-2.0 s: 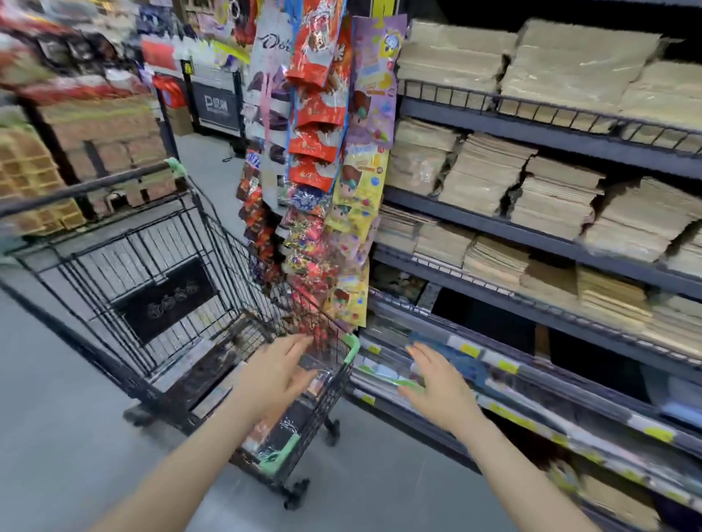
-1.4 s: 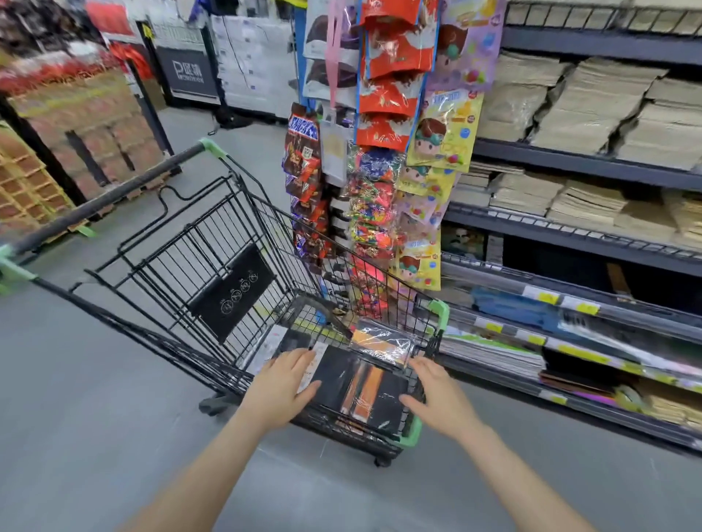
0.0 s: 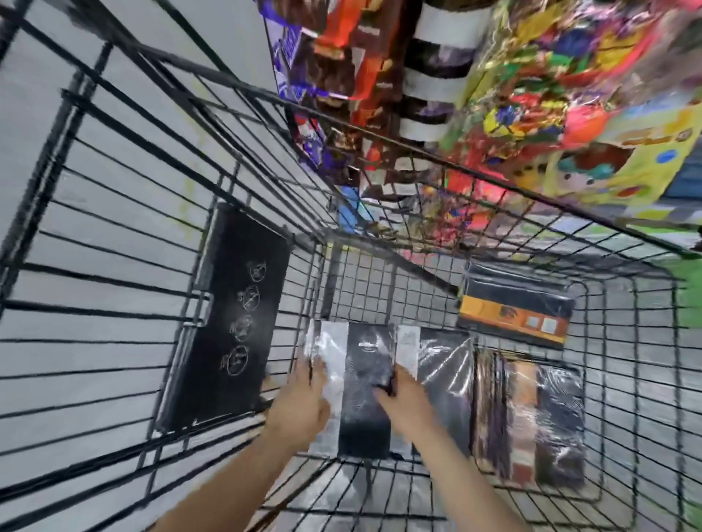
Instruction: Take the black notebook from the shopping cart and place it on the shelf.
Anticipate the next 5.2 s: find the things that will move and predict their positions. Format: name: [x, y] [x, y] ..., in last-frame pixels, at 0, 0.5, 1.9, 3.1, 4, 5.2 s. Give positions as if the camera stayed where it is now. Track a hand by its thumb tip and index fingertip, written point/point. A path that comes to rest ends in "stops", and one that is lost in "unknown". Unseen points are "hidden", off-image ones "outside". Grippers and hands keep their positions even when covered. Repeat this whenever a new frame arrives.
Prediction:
black notebook with white paper band: [356, 389] [392, 384] [478, 433] outside outside outside
black notebook with white paper band: hidden [335, 381] [358, 395] outside outside outside
left hand: [326, 393]/[319, 353] [339, 388]/[312, 337] [335, 374]/[332, 313] outside outside outside
right hand: [371, 387]/[382, 372] [414, 386]/[431, 367] [498, 418]/[518, 377] outside outside outside

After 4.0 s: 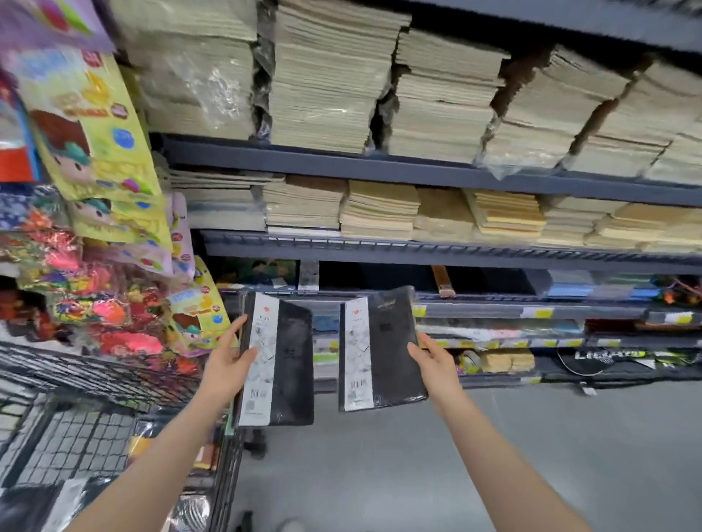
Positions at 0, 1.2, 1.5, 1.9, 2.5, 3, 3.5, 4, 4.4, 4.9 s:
black notebook with white paper band: [381, 349] [321, 285] [320, 278] [321, 282] [321, 282] hidden hidden hidden hidden hidden
black notebook with white paper band: [276, 360] [263, 342] [263, 342] [266, 343] [308, 314] [327, 274] stops
left hand: [254, 347]/[252, 314] [239, 331]/[233, 307] [238, 332]/[231, 308] [240, 334]/[233, 309] [284, 334]/[273, 317] [306, 277]/[287, 270] [303, 280]/[298, 284] [315, 348]/[289, 331] [283, 476]/[257, 440] outside
right hand: [407, 343]/[413, 329] [337, 296]/[335, 282] [345, 287]/[331, 272] [331, 315]/[324, 297] [336, 337]/[333, 310] [338, 290]/[352, 264] [339, 293]/[345, 269] [360, 344]/[357, 311] [370, 457]/[367, 412] outside

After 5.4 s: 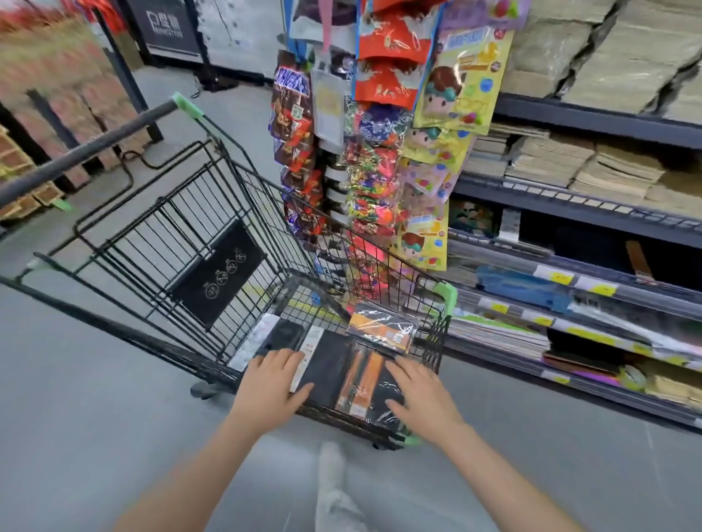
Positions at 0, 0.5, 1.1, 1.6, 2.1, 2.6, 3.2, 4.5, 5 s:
black notebook with white paper band: [269, 342] [269, 342] [269, 342] [269, 342] [267, 349] [306, 355] [304, 353] [365, 335] [550, 457]
black notebook with white paper band: hidden hidden hidden hidden hidden [263, 348] [264, 349] [300, 291] [450, 365]
left hand: [309, 384]/[296, 367] [256, 305]/[247, 301] [261, 324]/[266, 305] [261, 338]/[262, 314] [262, 331]/[266, 312] [269, 341]/[261, 315] [262, 338]/[264, 318] [297, 266]/[306, 252] [435, 329]/[434, 308]
right hand: [385, 394]/[386, 354] [320, 328]/[324, 302] [282, 336]/[293, 322] [266, 345]/[286, 332] [270, 340]/[294, 320] [310, 350]/[330, 336] [309, 349]/[330, 334] [368, 333]/[399, 322] [579, 490]/[612, 472]

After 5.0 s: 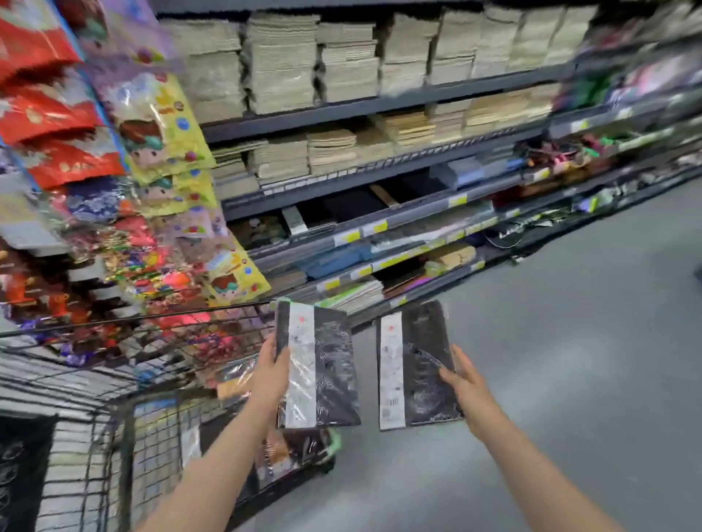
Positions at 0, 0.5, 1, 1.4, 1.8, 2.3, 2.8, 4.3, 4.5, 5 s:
black notebook with white paper band: [418, 365] [486, 332] [442, 263] [406, 226] [364, 214] [321, 226] [319, 222] hidden hidden hidden
black notebook with white paper band: [317, 365] [385, 334] [367, 275] [345, 255] [317, 261] [298, 267] [297, 268] [324, 227] [309, 225] [307, 224]
left hand: [287, 346]/[276, 329] [356, 318]/[342, 303] [345, 264]/[333, 261] [324, 249]/[309, 247] [298, 260]/[280, 261] [275, 266]/[258, 264] [276, 266]/[261, 265] [302, 270]/[284, 277] [300, 297]/[286, 295] [300, 300]/[288, 295]
right hand: [440, 372]/[447, 344] [508, 335]/[514, 316] [458, 260]/[461, 248] [421, 219]/[420, 210] [377, 206]/[373, 198] [331, 218]/[335, 225] [339, 229]/[339, 224] [349, 230]/[338, 227] [328, 220]/[321, 214] [325, 225]/[331, 226]

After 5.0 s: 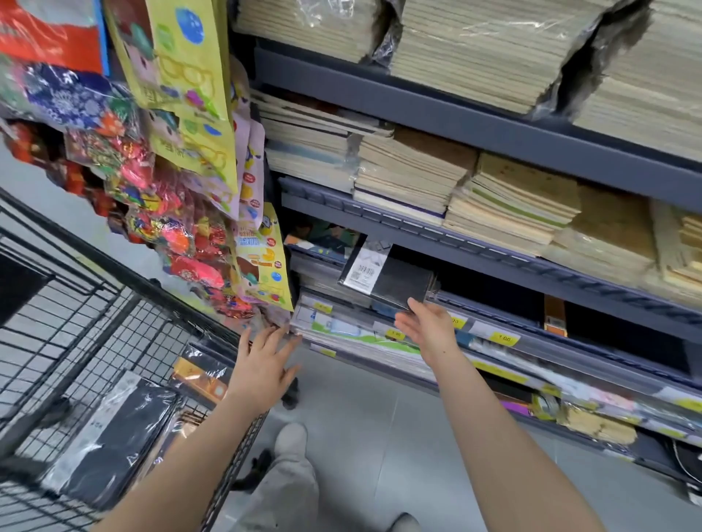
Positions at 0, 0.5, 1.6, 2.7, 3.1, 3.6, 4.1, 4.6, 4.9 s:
black notebook with white paper band: [389, 274] [397, 266] stops
black notebook with 25K band: [112, 439] [112, 439] [112, 439] [112, 439] [112, 439] [112, 439] [107, 433] [50, 398] [51, 391]
left hand: [293, 368]/[291, 345] [289, 376]/[292, 344] outside outside outside [10, 419]/[33, 383] [87, 429]/[109, 390] [40, 385]/[59, 344] [40, 381]/[53, 339]
right hand: [406, 301]/[421, 300] [413, 282]/[420, 290] outside/[463, 512] outside [16, 527]/[52, 462] [66, 438]/[109, 396] [107, 445]/[148, 419] [95, 419]/[136, 396] [127, 412]/[168, 395]

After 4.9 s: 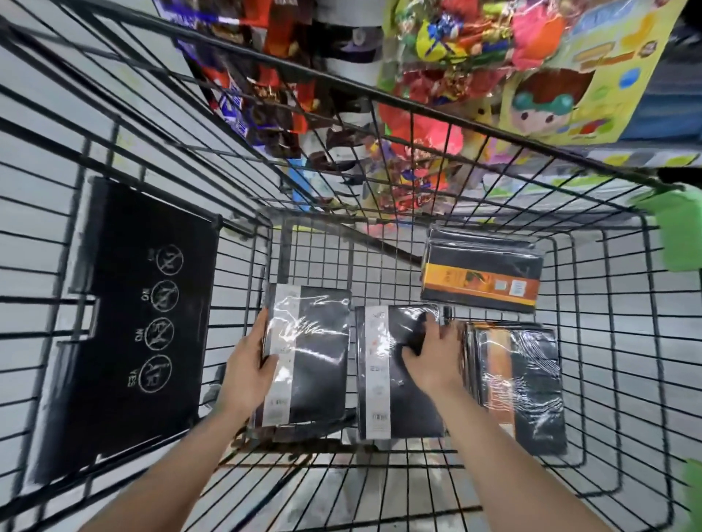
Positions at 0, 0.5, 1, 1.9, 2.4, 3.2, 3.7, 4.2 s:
black notebook with 25K band: [305, 356] [304, 360] [311, 365] [508, 398] outside outside outside outside
black notebook with 25K band: [399, 371] [395, 373] [390, 384] outside outside outside outside outside
left hand: [279, 352]/[268, 301] [277, 354]/[263, 305] [302, 367]/[286, 305] [461, 336]/[481, 234] outside outside outside outside
right hand: [404, 346]/[430, 313] [403, 342]/[437, 310] [411, 384]/[428, 309] outside outside outside outside outside

